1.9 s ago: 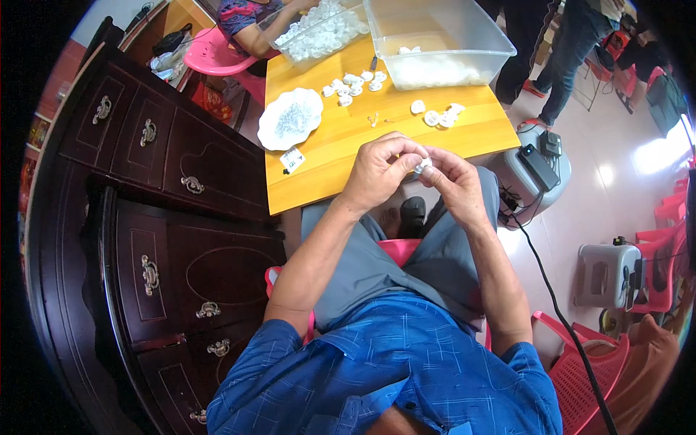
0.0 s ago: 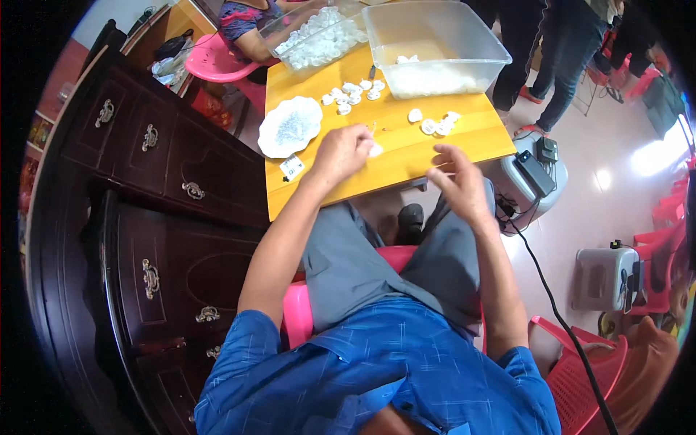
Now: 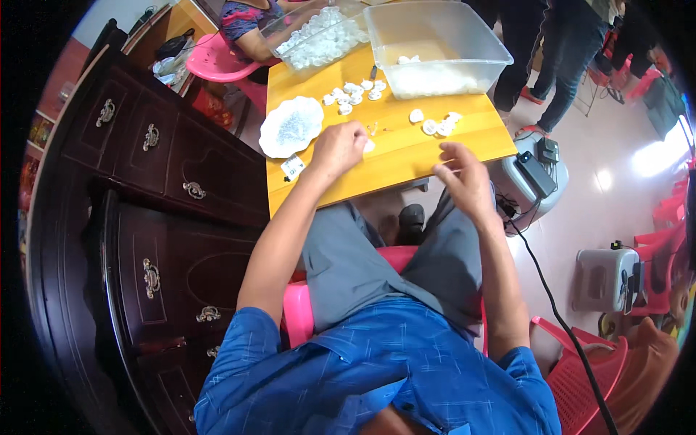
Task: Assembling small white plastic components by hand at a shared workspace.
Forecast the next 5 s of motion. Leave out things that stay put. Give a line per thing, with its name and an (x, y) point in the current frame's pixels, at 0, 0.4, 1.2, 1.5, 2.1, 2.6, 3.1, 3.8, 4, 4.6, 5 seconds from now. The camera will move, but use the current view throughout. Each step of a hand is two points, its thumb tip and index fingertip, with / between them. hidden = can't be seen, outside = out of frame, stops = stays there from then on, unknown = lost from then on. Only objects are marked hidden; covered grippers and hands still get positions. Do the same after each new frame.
small white plastic component: (369, 146) (353, 111) stops
small white plastic component: (445, 130) (438, 129) hidden hidden (433, 154) (438, 161) (413, 170) (419, 177) stops
left hand: (364, 138)/(362, 139) (350, 107)/(345, 105) (371, 129)/(366, 132) (369, 132)/(365, 132) (362, 135)/(362, 133) (418, 168)/(424, 166) (396, 160)/(402, 155) (411, 171)/(414, 167) stops
right hand: (437, 168)/(443, 149) (442, 140)/(440, 129) (442, 157)/(442, 152) (439, 161)/(439, 155) (431, 158)/(428, 148) (442, 166)/(437, 156) (419, 179)/(410, 161) (413, 187)/(416, 170) (413, 186)/(419, 170) stops

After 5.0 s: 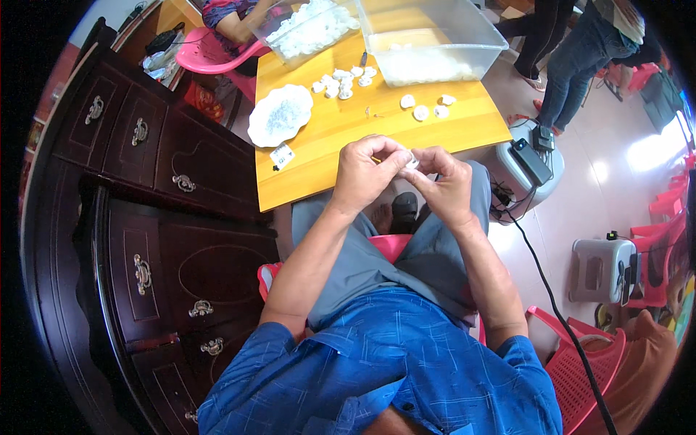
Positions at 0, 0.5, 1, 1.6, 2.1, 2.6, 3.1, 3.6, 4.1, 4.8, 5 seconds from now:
small white plastic component: (411, 162) (410, 159) (413, 157) (417, 157) (416, 156) (413, 159) (338, 106) stops
small white plastic component: (421, 112) (421, 112) (421, 112) (421, 112) (421, 112) (421, 112) (421, 112) (425, 127) (429, 142) (438, 146) (437, 144)
left hand: (404, 155)/(404, 156) (398, 146)/(401, 150) (402, 146)/(406, 148) (407, 150)/(407, 149) (404, 147)/(405, 144) (403, 152)/(404, 154) (335, 105)/(333, 101) (376, 118)/(376, 113) (375, 122)/(370, 122) (405, 140)/(402, 136) (402, 137)/(397, 134)
right hand: (403, 171)/(415, 157) (404, 171)/(417, 157) (408, 168)/(419, 156) (409, 167)/(422, 157) (409, 167)/(425, 156) (402, 170)/(419, 159) (422, 144)/(429, 124) (423, 118)/(425, 114) (425, 142)/(428, 142) (437, 148)/(436, 137) (438, 143)/(435, 135)

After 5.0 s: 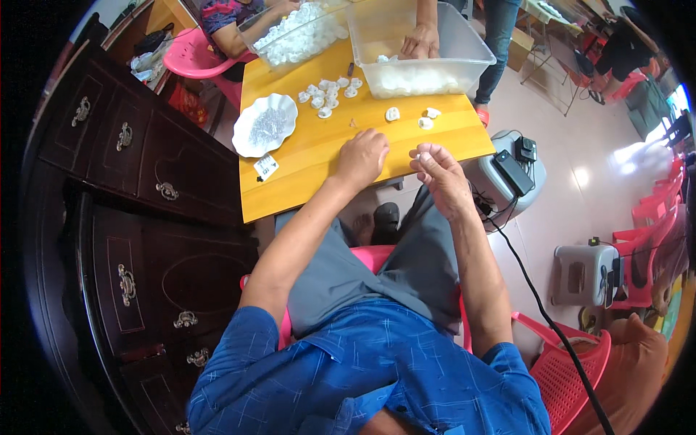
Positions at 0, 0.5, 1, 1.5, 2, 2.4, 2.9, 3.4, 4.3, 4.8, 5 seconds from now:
small white plastic component: (422, 157) (415, 163) (407, 164) (402, 168) (400, 168) (399, 169) (398, 169) (401, 169) (372, 168) (337, 118) hidden
small white plastic component: (393, 113) (393, 113) (393, 113) (393, 113) (393, 113) (393, 113) (393, 113) (393, 113) (393, 113) (401, 123) (404, 127)
left hand: (386, 148)/(381, 146) (379, 157)/(381, 154) (386, 156)/(391, 152) (393, 161)/(395, 158) (392, 160)/(391, 158) (390, 158)/(387, 156) (390, 158)/(389, 158) (391, 163)/(391, 160) (363, 163)/(364, 162) (335, 116)/(335, 107) (346, 127)/(347, 115)
right hand: (422, 156)/(420, 147) (412, 166)/(414, 150) (407, 171)/(408, 152) (399, 175)/(396, 158) (397, 176)/(394, 157) (394, 177)/(395, 160) (397, 176)/(395, 162) (398, 176)/(399, 160) (387, 188)/(391, 160) (397, 127)/(387, 109) (396, 129)/(386, 116)

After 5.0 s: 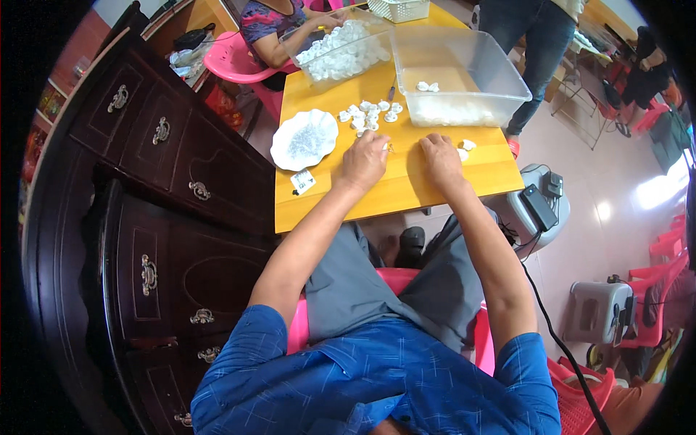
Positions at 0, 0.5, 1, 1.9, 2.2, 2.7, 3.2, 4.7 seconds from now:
small white plastic component: (440, 159) (447, 168) (440, 189) (429, 194) (429, 197) stops
left hand: (384, 150)/(386, 139) (396, 154)/(395, 151) (392, 153)/(389, 149) (413, 186)/(418, 184) (415, 187)/(418, 186) (418, 187)/(417, 186) (420, 185)/(419, 185) (422, 189)/(422, 190)
right hand: (431, 157)/(422, 143) (449, 160)/(447, 157) (440, 190)/(439, 178) (427, 200)/(425, 183) (424, 202)/(422, 185) (423, 204)/(423, 187) (424, 204)/(424, 187) (425, 204)/(422, 193)

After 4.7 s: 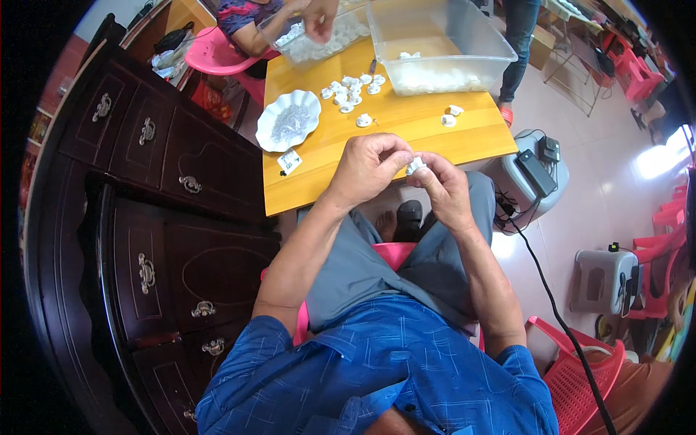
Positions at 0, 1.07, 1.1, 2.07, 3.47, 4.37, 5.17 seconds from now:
small white plastic component: (415, 165) hidden hidden (355, 110) stops
small white plastic component: (448, 120) (449, 120) (448, 121) (413, 173) (408, 179) (412, 183) (410, 186)
left hand: (408, 156)/(408, 157) (378, 122)/(377, 118) (380, 123)/(379, 120) (374, 159)/(378, 157) (399, 167)/(403, 165) (403, 177)/(409, 172) (403, 179)/(408, 176)
right hand: (413, 172)/(409, 162) (449, 125)/(448, 116) (449, 126)/(448, 117) (414, 176)/(414, 161) (420, 177)/(404, 166) (423, 175)/(408, 173) (422, 177)/(406, 174)

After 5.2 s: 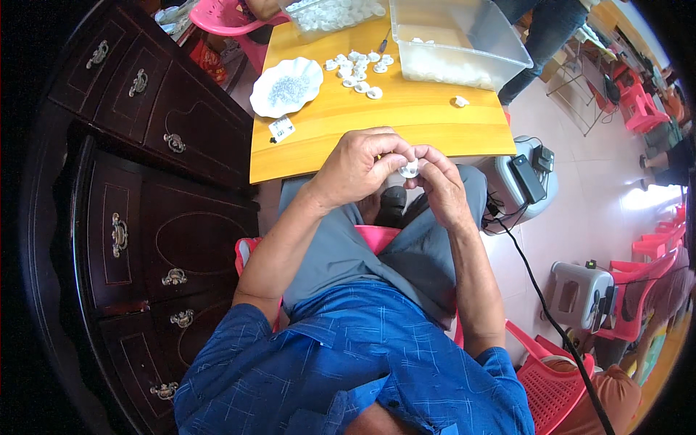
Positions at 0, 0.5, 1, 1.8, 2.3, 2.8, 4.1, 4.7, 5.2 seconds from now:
small white plastic component: (409, 169) (402, 164) (401, 162) (352, 88) stops
small white plastic component: (461, 101) (461, 101) (461, 101) (461, 101) (468, 107) (407, 158) (400, 163) (385, 167) (385, 167)
left hand: (403, 160)/(409, 158) (396, 159)/(402, 155) (392, 153)/(394, 155) (347, 93)/(346, 88) (289, 100)/(289, 97) (297, 94)/(298, 96) (344, 134)/(354, 123) (374, 154)/(383, 149) (374, 159)/(381, 156)
right hand: (421, 162)/(405, 156) (411, 165)/(398, 158) (400, 172)/(393, 161) (460, 114)/(462, 97) (466, 110)/(465, 99) (407, 158)/(404, 149) (406, 166)/(400, 151) (391, 175)/(388, 158) (388, 176)/(385, 160)

